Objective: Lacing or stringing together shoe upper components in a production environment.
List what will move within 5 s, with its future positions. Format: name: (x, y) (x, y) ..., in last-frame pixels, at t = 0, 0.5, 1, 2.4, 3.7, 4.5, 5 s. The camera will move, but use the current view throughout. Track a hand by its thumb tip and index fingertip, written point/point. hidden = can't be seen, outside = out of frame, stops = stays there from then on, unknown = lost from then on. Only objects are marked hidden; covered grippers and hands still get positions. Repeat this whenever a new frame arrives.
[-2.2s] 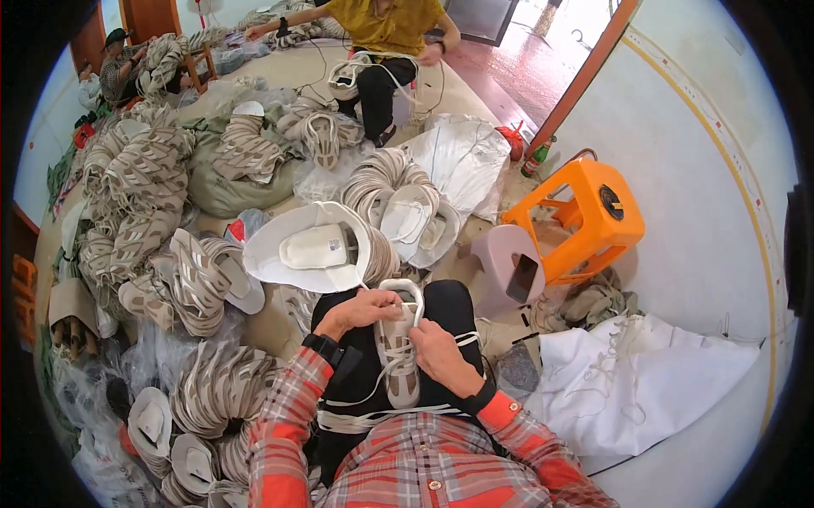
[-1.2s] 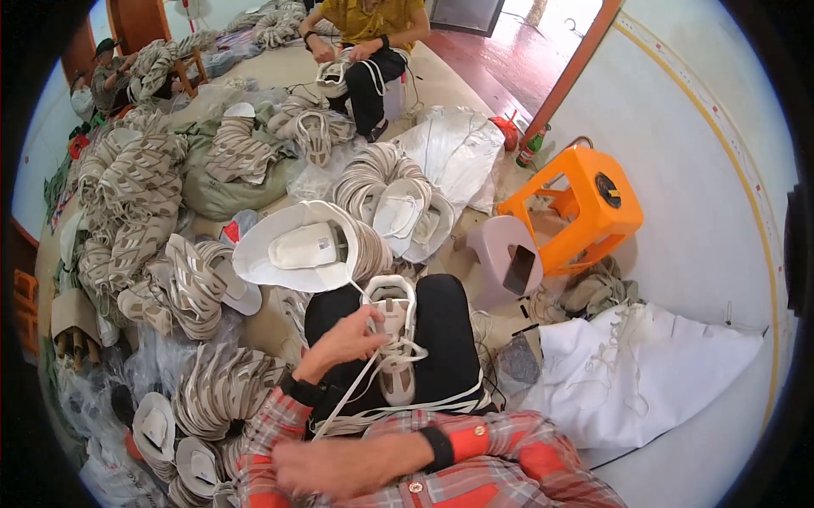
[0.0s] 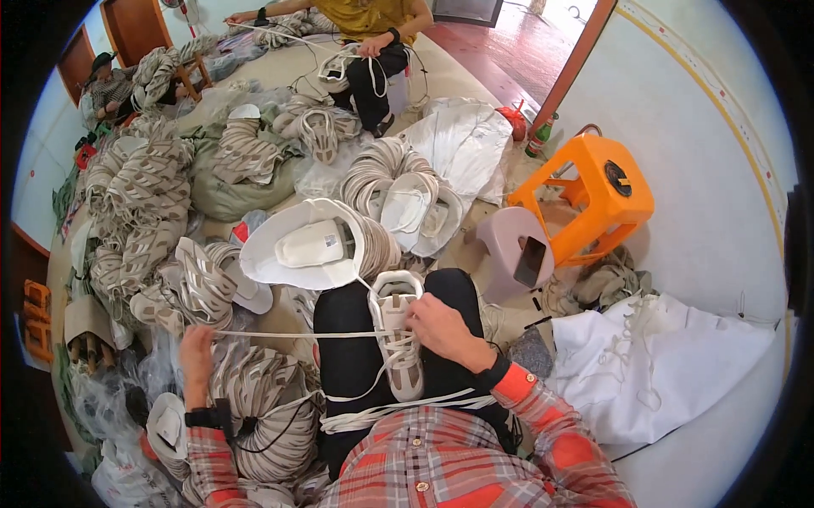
cream flat shoelace: (362, 335) (337, 393) (386, 351) (390, 353) (423, 324) (408, 326) (399, 334)
left hand: (211, 334)/(211, 333) (185, 360)/(187, 356) (373, 337)/(372, 335) (378, 338)/(375, 336) (375, 329)/(376, 311) (391, 336)/(387, 335) (383, 333)/(386, 346)
right hand: (410, 327)/(414, 322) (360, 405)/(365, 397) (394, 330)/(394, 327) (394, 334)/(394, 338) (634, 262)/(633, 258) (445, 328)/(438, 309) (424, 330)/(417, 312)

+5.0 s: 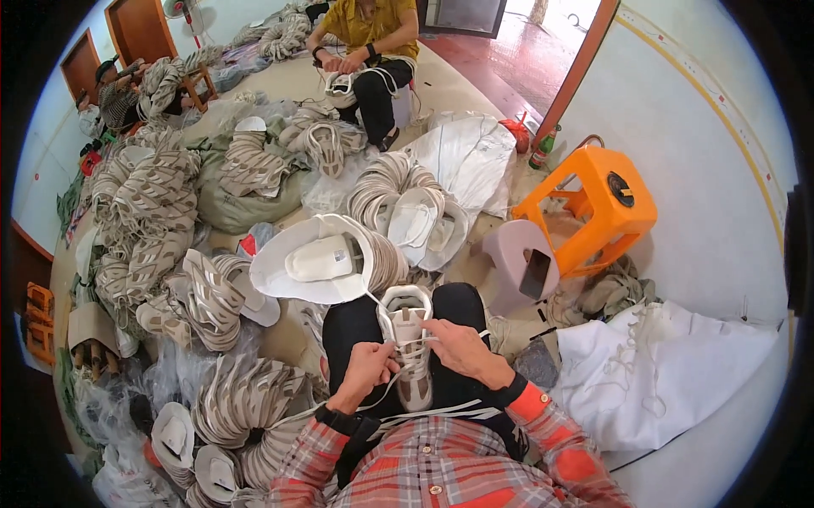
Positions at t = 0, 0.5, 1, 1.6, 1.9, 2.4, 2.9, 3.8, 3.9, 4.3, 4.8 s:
cream flat shoelace: (408, 347) (399, 362) (409, 349) (405, 356) (402, 351) (387, 356) (405, 350) (419, 335) (421, 336) (419, 329) (411, 350)
left hand: (393, 347)/(395, 359) (384, 358)/(383, 355) (393, 356)/(395, 350) (388, 350)/(396, 365) (392, 352)/(400, 354) (361, 364)/(360, 375) (378, 352)/(373, 361) (372, 344)/(387, 335) (383, 344)/(393, 333) (400, 355)/(395, 349) (386, 350)/(391, 364)
right hand: (433, 343)/(426, 326) (401, 355)/(402, 348) (429, 350)/(430, 333) (412, 351)/(417, 358) (411, 343)/(416, 347) (404, 348)/(414, 346) (438, 346)/(442, 347) (493, 302)/(498, 300) (497, 305)/(503, 302) (476, 323)/(482, 321) (441, 349)/(444, 343)

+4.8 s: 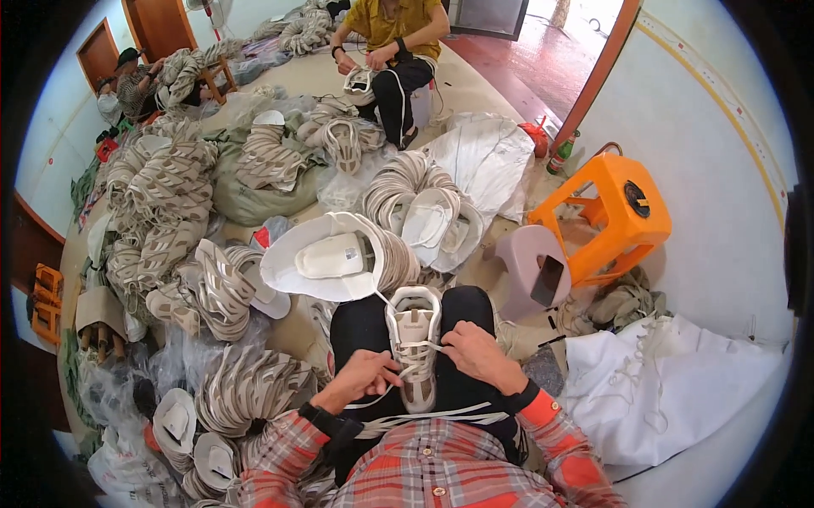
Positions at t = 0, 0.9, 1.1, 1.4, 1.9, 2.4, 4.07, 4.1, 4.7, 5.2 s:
cream flat shoelace: (415, 352) (410, 370) (409, 357) (410, 355) (413, 348) (467, 348) (420, 356) (418, 357) (412, 347) (422, 348)
left hand: (389, 351)/(394, 364) (389, 370)/(402, 370) (393, 360)/(404, 361) (403, 351)/(406, 358) (383, 355)/(388, 356) (446, 349)/(452, 338) (420, 335)/(423, 332) (420, 335)/(423, 332) (403, 332)/(400, 335) (384, 327)/(387, 331)
right hand: (444, 352)/(447, 346) (409, 360)/(410, 356) (417, 353)/(422, 354) (418, 360)/(421, 355) (440, 336)/(448, 337) (516, 348)/(522, 345) (438, 338)/(438, 331) (437, 339)/(437, 330) (438, 345)/(439, 336) (473, 366)/(473, 364)

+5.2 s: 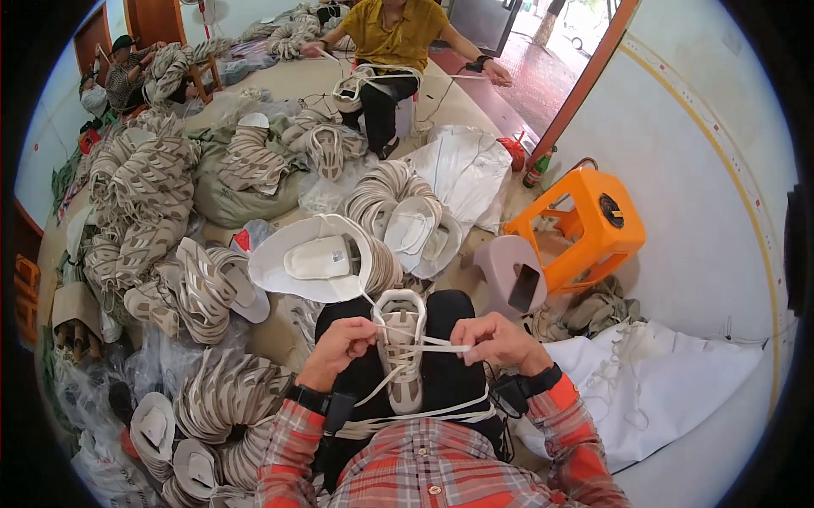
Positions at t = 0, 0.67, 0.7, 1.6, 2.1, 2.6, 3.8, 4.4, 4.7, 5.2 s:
beige and white shoe upper: (402, 351) (402, 350) (398, 350) (407, 337) (420, 314) (455, 318) stops
cream flat shoelace: (413, 347) (378, 331) (374, 331) (388, 336) (389, 344) (389, 352) (389, 338) (399, 331) (399, 330) (392, 346)
left hand: (373, 328)/(376, 332) (182, 282)/(184, 280) (181, 289)/(183, 287) (340, 340)/(345, 326) (225, 341)/(225, 333) (342, 318)/(340, 314) (355, 345)/(353, 348) (349, 343)/(343, 350) (354, 337)/(354, 338) (369, 354)/(362, 354)
right hand: (465, 362)/(464, 361) (422, 342)/(417, 331) (421, 337)/(416, 325) (412, 328)/(405, 317) (375, 347)/(381, 344) (369, 406)/(358, 397) (417, 309)/(420, 305) (476, 289)/(470, 289) (482, 296)/(479, 295) (465, 328)/(464, 320)

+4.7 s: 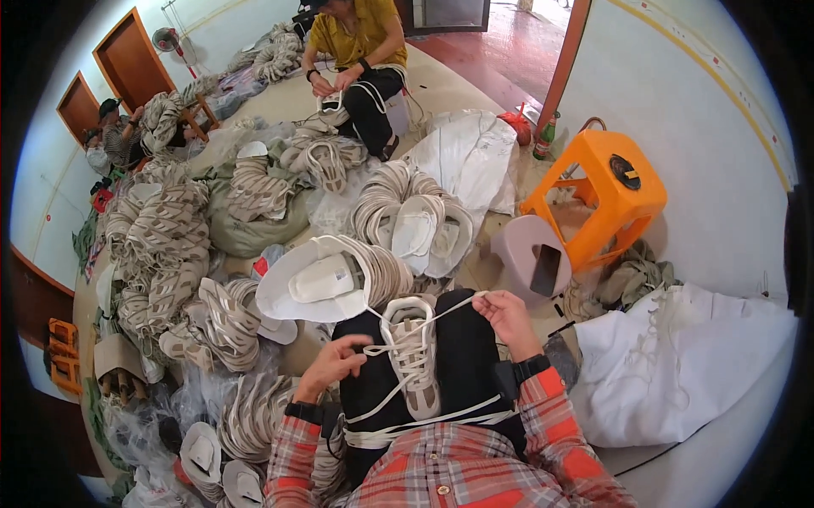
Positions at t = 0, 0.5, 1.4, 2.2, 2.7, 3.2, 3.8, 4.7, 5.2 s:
beige and white shoe upper: (415, 356) (415, 356) (415, 356) (387, 353) (403, 343) (417, 345) (420, 349) (415, 361) (400, 365)
cream flat shoelace: (407, 343) (404, 359) hidden (397, 369) (401, 360) (401, 363) (399, 360) (411, 356) (434, 369)
left hand: (363, 356)/(364, 357) (380, 370)/(376, 371) (175, 373)/(182, 368) (353, 388)/(357, 385) (392, 382)/(388, 387) (392, 386)/(390, 391) (392, 387)/(387, 390) (399, 375)/(397, 373) (391, 392)/(389, 391)
right hand: (491, 294)/(488, 293) (474, 332)/(473, 323) (401, 363)/(407, 373) (395, 389)/(393, 382) (412, 391)/(406, 376) (412, 386)/(401, 381) (406, 378)/(406, 376) (430, 319)/(420, 315) (708, 234)/(706, 234)

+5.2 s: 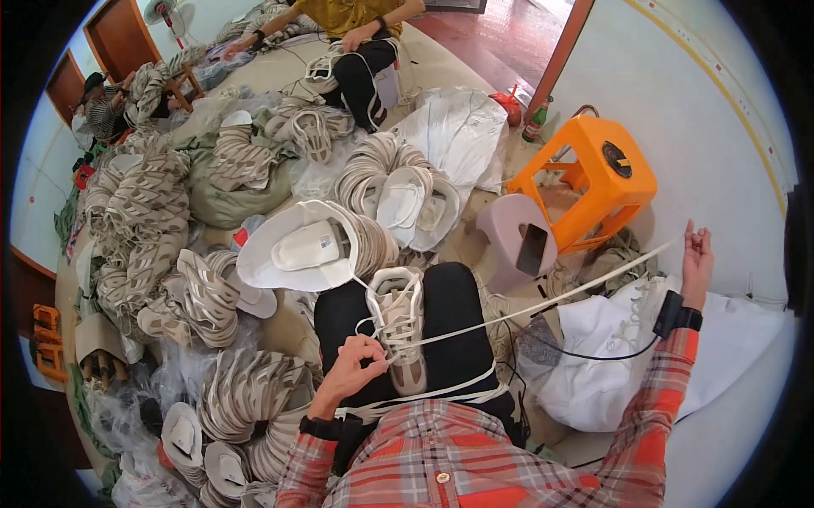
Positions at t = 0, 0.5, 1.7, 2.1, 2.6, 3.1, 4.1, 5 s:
cream flat shoelace: (426, 340) (418, 332) (418, 336) (396, 334) (368, 346) (385, 340) (389, 329) (423, 325)
left hand: (381, 364)/(380, 362) (402, 347)/(399, 331) (406, 336)/(406, 332) (329, 341)/(332, 345) (66, 368)/(66, 365) (353, 356)/(352, 352) (385, 333)/(377, 336) (384, 368)/(385, 366)
right hand: (706, 232)/(703, 232) (561, 286)/(560, 276) (434, 345)/(432, 340) (432, 352)/(440, 341) (410, 329)/(411, 325) (394, 348)/(393, 344) (397, 330)/(394, 330) (635, 253)/(637, 249)

